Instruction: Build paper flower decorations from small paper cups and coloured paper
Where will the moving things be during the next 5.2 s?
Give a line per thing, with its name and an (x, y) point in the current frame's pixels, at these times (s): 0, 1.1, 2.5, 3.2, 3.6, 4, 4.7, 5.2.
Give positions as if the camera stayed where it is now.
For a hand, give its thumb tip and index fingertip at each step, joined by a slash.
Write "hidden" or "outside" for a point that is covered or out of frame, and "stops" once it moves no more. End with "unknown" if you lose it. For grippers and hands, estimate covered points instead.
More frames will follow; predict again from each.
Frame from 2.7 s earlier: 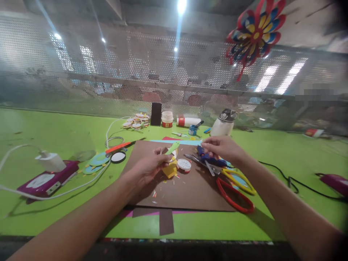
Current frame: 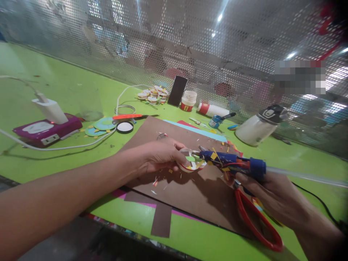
blue hot glue gun: (235, 164) (236, 163) (234, 163) (246, 149) (231, 150) (226, 152) (238, 155) (238, 155)
round paper cutout with green bird shape: (192, 161) (192, 161) (193, 161) (196, 157) (196, 154) (193, 155) (191, 158) (193, 158)
left hand: (195, 169)/(193, 162) (196, 169)/(197, 163) (196, 169)/(194, 165) (196, 166)/(196, 156) (196, 164)/(196, 154) (192, 164)/(194, 153) (188, 166)/(190, 156) (192, 164)/(192, 157)
right hand: (235, 177)/(232, 184) (234, 174)/(232, 183) (236, 174)/(235, 184) (242, 155)/(242, 151) (234, 160)/(228, 153) (238, 160)/(231, 148) (204, 157)/(198, 161) (198, 162)/(193, 165)

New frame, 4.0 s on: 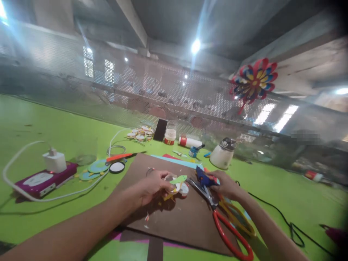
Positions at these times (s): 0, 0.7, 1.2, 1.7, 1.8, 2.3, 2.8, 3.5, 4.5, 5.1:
round paper cutout with green bird shape: (176, 184) (175, 187) (177, 187) (177, 181) (177, 181) (177, 181) (180, 190) stops
small yellow paper piece: hidden hidden hidden hidden hidden (179, 186) (190, 176) (194, 175) (197, 173) (195, 176)
left hand: (176, 192)/(177, 182) (174, 194)/(175, 186) (176, 192)/(176, 186) (177, 183)/(175, 181) (177, 183)/(175, 181) (177, 181)/(175, 180) (179, 189)/(178, 187) (181, 193)/(181, 191) (182, 191)/(181, 188) (181, 191)/(181, 188)
right hand: (212, 184)/(207, 174) (184, 185)/(180, 189) (180, 189)/(178, 193) (176, 191)/(177, 198) (176, 191)/(177, 199) (178, 189)/(179, 194) (188, 181)/(190, 183) (192, 179)/(194, 178) (195, 176)/(195, 175) (195, 173)/(192, 176)

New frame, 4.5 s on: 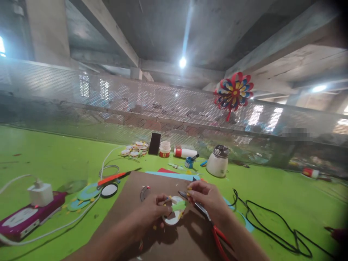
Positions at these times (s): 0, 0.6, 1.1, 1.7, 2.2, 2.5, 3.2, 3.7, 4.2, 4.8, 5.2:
small yellow paper piece: (189, 188) (188, 192) (181, 201) (175, 202) (175, 202) (175, 202) (176, 202) stops
right hand: (187, 192)/(188, 191) (188, 189)/(186, 192) (182, 198)/(178, 199) (177, 202)/(174, 201) (177, 202)/(175, 200) (176, 202)/(175, 202) (176, 201)/(175, 202) (176, 201)/(175, 201) (176, 201)/(175, 203) stops

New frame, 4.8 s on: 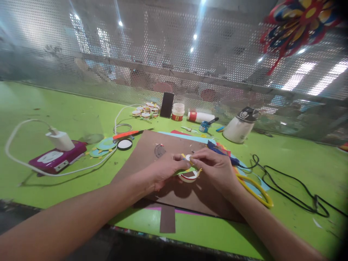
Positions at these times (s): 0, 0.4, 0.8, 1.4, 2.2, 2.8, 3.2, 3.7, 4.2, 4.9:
small yellow paper piece: (191, 160) (191, 161) (190, 161) (186, 155) (189, 160) (192, 164) stops
left hand: (195, 165)/(194, 166) (194, 166)/(193, 166) (193, 165)/(192, 166) (184, 158)/(183, 162) (182, 157)/(183, 160) (193, 166)/(192, 169) stops
right hand: (192, 160)/(191, 161) (192, 160)/(191, 161) (193, 159)/(190, 158) (198, 162)/(203, 174) (196, 166)/(197, 176) (195, 161)/(192, 162) (194, 164)/(193, 167) stops

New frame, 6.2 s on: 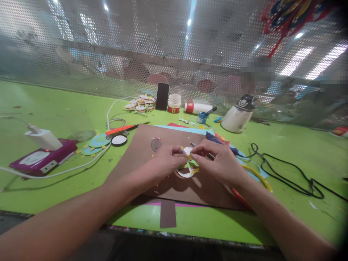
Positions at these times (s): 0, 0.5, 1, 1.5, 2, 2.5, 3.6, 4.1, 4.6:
round paper cutout with green bird shape: (188, 165) (187, 165) (187, 165) (187, 165) (187, 166) (184, 160) (185, 158) (185, 156) (182, 153)
small yellow paper piece: (189, 157) hidden hidden hidden hidden (186, 151) (186, 149) (186, 146) (182, 143)
left hand: (190, 160)/(189, 162) (193, 159)/(189, 158) (193, 161)/(189, 157) (190, 163)/(190, 157) (190, 163)/(188, 156) (187, 157)/(185, 150) (186, 153)/(185, 144) (187, 152)/(185, 143) (184, 150)/(182, 141)
right hand: (193, 155)/(191, 158) (191, 159)/(186, 151) (191, 159)/(185, 148) (192, 161)/(184, 147) (191, 161)/(183, 147) (191, 159)/(185, 152) (195, 151)/(184, 149) (202, 145)/(189, 144) (194, 163)/(181, 155)

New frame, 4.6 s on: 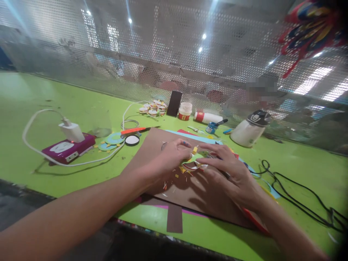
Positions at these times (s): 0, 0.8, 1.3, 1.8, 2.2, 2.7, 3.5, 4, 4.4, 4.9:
round paper cutout with green bird shape: (194, 159) (190, 153) (193, 153) (199, 161) (196, 167) (196, 164) (196, 166) (197, 156) (192, 159) (190, 156)
small yellow paper piece: (195, 150) (194, 143) (194, 143) (199, 151) (199, 159) hidden hidden hidden hidden hidden
left hand: (196, 157)/(194, 148) (196, 150)/(196, 142) (198, 148)/(196, 139) (202, 156)/(198, 145) (205, 166)/(203, 158) (205, 160)/(205, 162) (198, 163)/(196, 160) (201, 159)/(198, 158) (199, 162)/(193, 154) (192, 156)/(190, 149)
right hand: (206, 171)/(194, 162) (203, 177)/(198, 148) (224, 160)/(227, 133) (213, 152)/(213, 139) (201, 167)/(200, 146) (205, 165)/(205, 144) (202, 168)/(202, 148) (206, 161)/(211, 143) (201, 164)/(204, 146) (219, 149)/(215, 148)

